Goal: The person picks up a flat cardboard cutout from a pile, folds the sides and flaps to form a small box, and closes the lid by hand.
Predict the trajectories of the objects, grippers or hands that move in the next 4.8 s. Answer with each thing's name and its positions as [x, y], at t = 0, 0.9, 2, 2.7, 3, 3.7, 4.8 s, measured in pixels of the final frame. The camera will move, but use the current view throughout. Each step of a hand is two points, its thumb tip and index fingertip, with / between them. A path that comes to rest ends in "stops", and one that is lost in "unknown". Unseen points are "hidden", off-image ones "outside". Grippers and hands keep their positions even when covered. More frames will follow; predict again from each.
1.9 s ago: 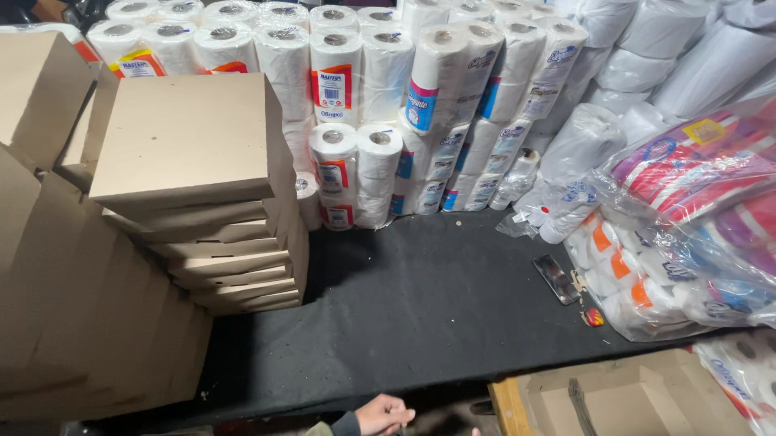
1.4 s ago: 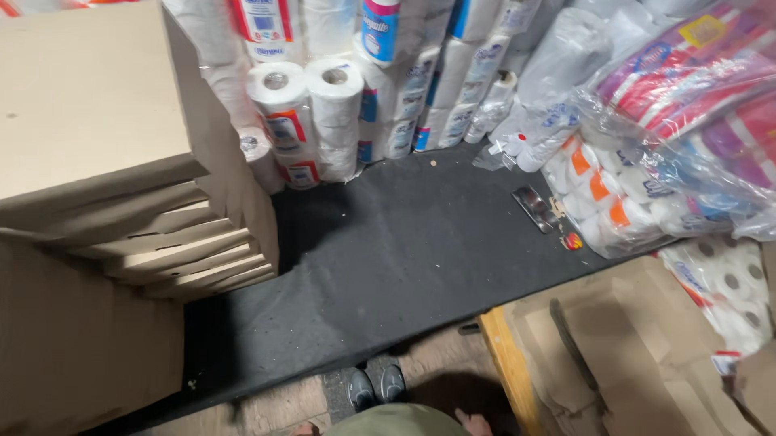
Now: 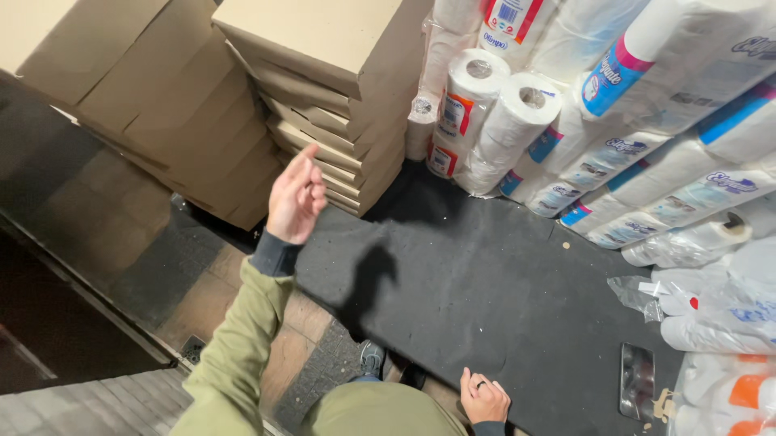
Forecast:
brown cardboard box cutout: hidden hidden outside outside outside outside [719, 407]
left hand: [316, 170]/[323, 156] [432, 258]/[436, 261] [463, 415]/[462, 414] [461, 415]/[463, 413] [461, 414]/[464, 412] [460, 413]/[463, 411] [455, 399]/[450, 391]
right hand: [469, 370]/[478, 401] [528, 429]/outside outside outside outside outside [512, 372]/[502, 347]

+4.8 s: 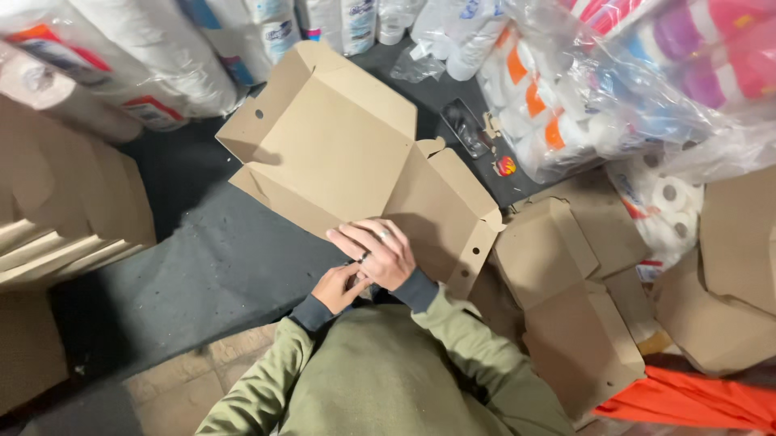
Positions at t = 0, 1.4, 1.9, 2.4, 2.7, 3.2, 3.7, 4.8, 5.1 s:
brown cardboard box cutout: [386, 176] [354, 172] [363, 158] [357, 164] [355, 163] [348, 172] [362, 165] [345, 150] [320, 152]
left hand: [371, 282]/[364, 280] [366, 222]/[362, 219] [317, 258]/[305, 238] [260, 240]/[263, 233] [282, 231]/[273, 225] [270, 219]/[265, 214] [294, 213]/[300, 212] [414, 270]/[408, 233] [361, 260]/[358, 248]
right hand: [357, 243]/[333, 233] [378, 229]/[381, 211] [370, 209]/[367, 211] [304, 226]/[312, 225] [307, 226]/[312, 225] [323, 247]/[324, 249] [411, 221]/[406, 222] [430, 236]/[437, 222] [392, 253]/[386, 234]

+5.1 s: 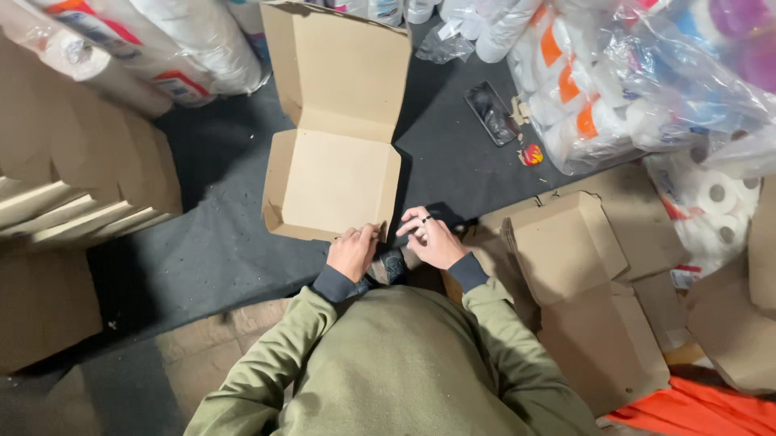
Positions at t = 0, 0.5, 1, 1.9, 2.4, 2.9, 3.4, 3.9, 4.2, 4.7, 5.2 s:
brown cardboard box cutout: [342, 133] [325, 133] [320, 134] [321, 123] [348, 129] [366, 121] [368, 133] [367, 133] [377, 133] [371, 140] [362, 141]
left hand: [378, 244]/[375, 232] [309, 252]/[309, 249] [313, 253]/[316, 254] [321, 225]/[303, 226] [282, 220]/[298, 205] [395, 200]/[386, 193] [410, 202]/[404, 194] [393, 208]/[395, 190] [348, 199]/[347, 189] [348, 192]/[347, 195] [350, 192]/[353, 191]
right hand: [408, 239]/[403, 220] [335, 219]/[340, 213] [318, 208]/[322, 202] [333, 208]/[331, 207] [413, 196]/[417, 192] [422, 235]/[427, 221] [454, 222]/[455, 218] [439, 209]/[444, 196] [460, 192]/[461, 184] [378, 198]/[383, 195] [361, 195]/[350, 174]

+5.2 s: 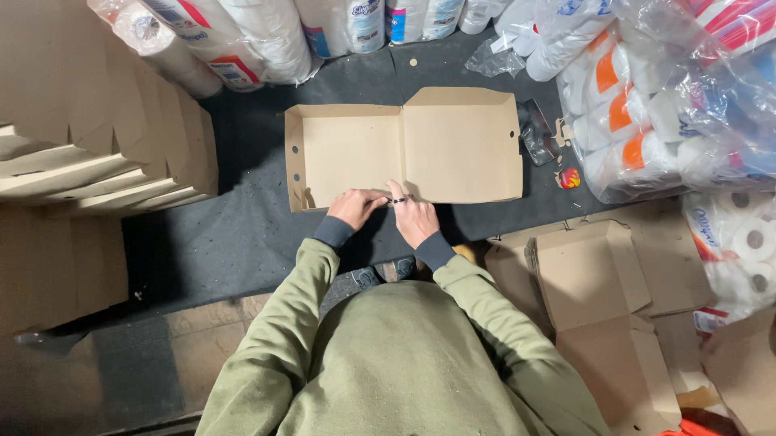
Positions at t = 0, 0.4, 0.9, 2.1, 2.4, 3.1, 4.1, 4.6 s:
brown cardboard box cutout: [404, 150] [402, 145] [412, 129] [423, 137] [423, 136] [421, 134] [424, 144] [410, 187]
left hand: [386, 198]/[388, 198] [362, 215]/[369, 200] [404, 238]/[405, 239] [407, 229]/[408, 226] [353, 218]/[360, 215] [351, 213]/[352, 205] [361, 230]/[365, 219] [349, 211]/[355, 216]
right hand: [396, 203]/[389, 181] [404, 205]/[390, 173] [446, 210]/[433, 186] [430, 244]/[431, 234] [424, 241]/[424, 216] [423, 243]/[423, 220] [474, 180]/[476, 164] [465, 227]/[463, 222]

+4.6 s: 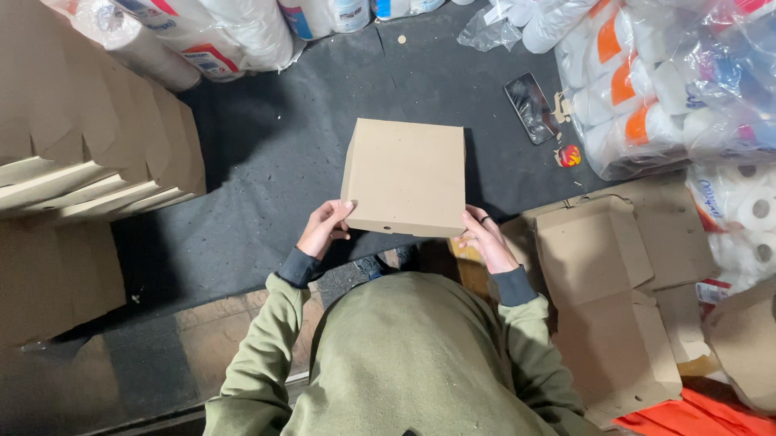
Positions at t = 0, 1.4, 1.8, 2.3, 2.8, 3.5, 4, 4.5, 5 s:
brown cardboard box cutout: [406, 174] [407, 179] [391, 184] [22, 81] outside hidden hidden hidden hidden
brown cardboard box cutout: [599, 297] [599, 297] [599, 297] [599, 297] [599, 297] [599, 297] [624, 301] stops
left hand: [345, 203]/[351, 207] [363, 214]/[352, 209] [331, 228]/[324, 208] [284, 275]/[281, 271] [276, 285]/[277, 283] [367, 239]/[369, 234] [419, 246]/[421, 244] stops
right hand: [465, 213]/[463, 207] [447, 217]/[457, 218] [423, 238]/[443, 201] [217, 163]/[202, 81] outside [441, 252]/[441, 248] [548, 275]/[564, 279] stops

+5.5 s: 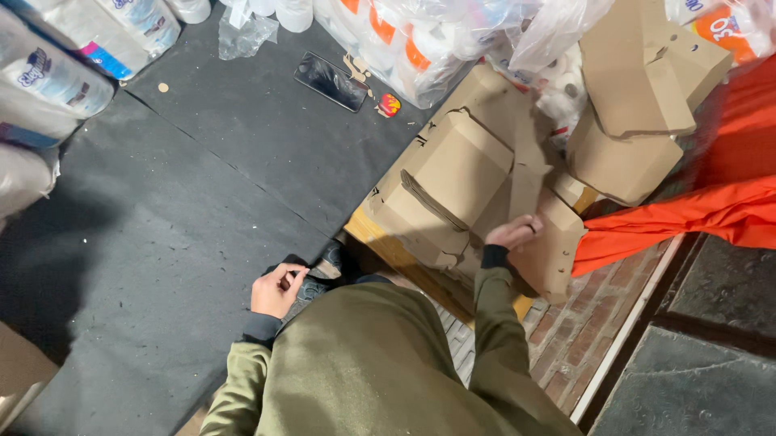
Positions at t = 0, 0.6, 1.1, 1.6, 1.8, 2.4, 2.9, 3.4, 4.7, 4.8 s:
brown cardboard box cutout: [531, 194] [125, 235] [127, 244] [137, 241] [140, 241] [173, 212] [162, 226] [153, 232] [192, 201] [195, 184]
left hand: [304, 273]/[303, 271] [295, 301]/[288, 303] [256, 293]/[246, 294] [239, 248]/[236, 249] [245, 243]/[233, 239] [248, 289]/[217, 274] [192, 325]/[191, 320] [198, 298]/[192, 306] [194, 269]/[198, 269] [213, 252]/[216, 252]
right hand: [524, 212]/[526, 209] [266, 297]/[254, 293] [277, 257]/[226, 251] [273, 220]/[261, 208] [264, 232]/[246, 213] [270, 210]/[271, 217] [214, 280]/[228, 270] [213, 278]/[229, 271] [324, 219]/[322, 223] [333, 198]/[334, 199]

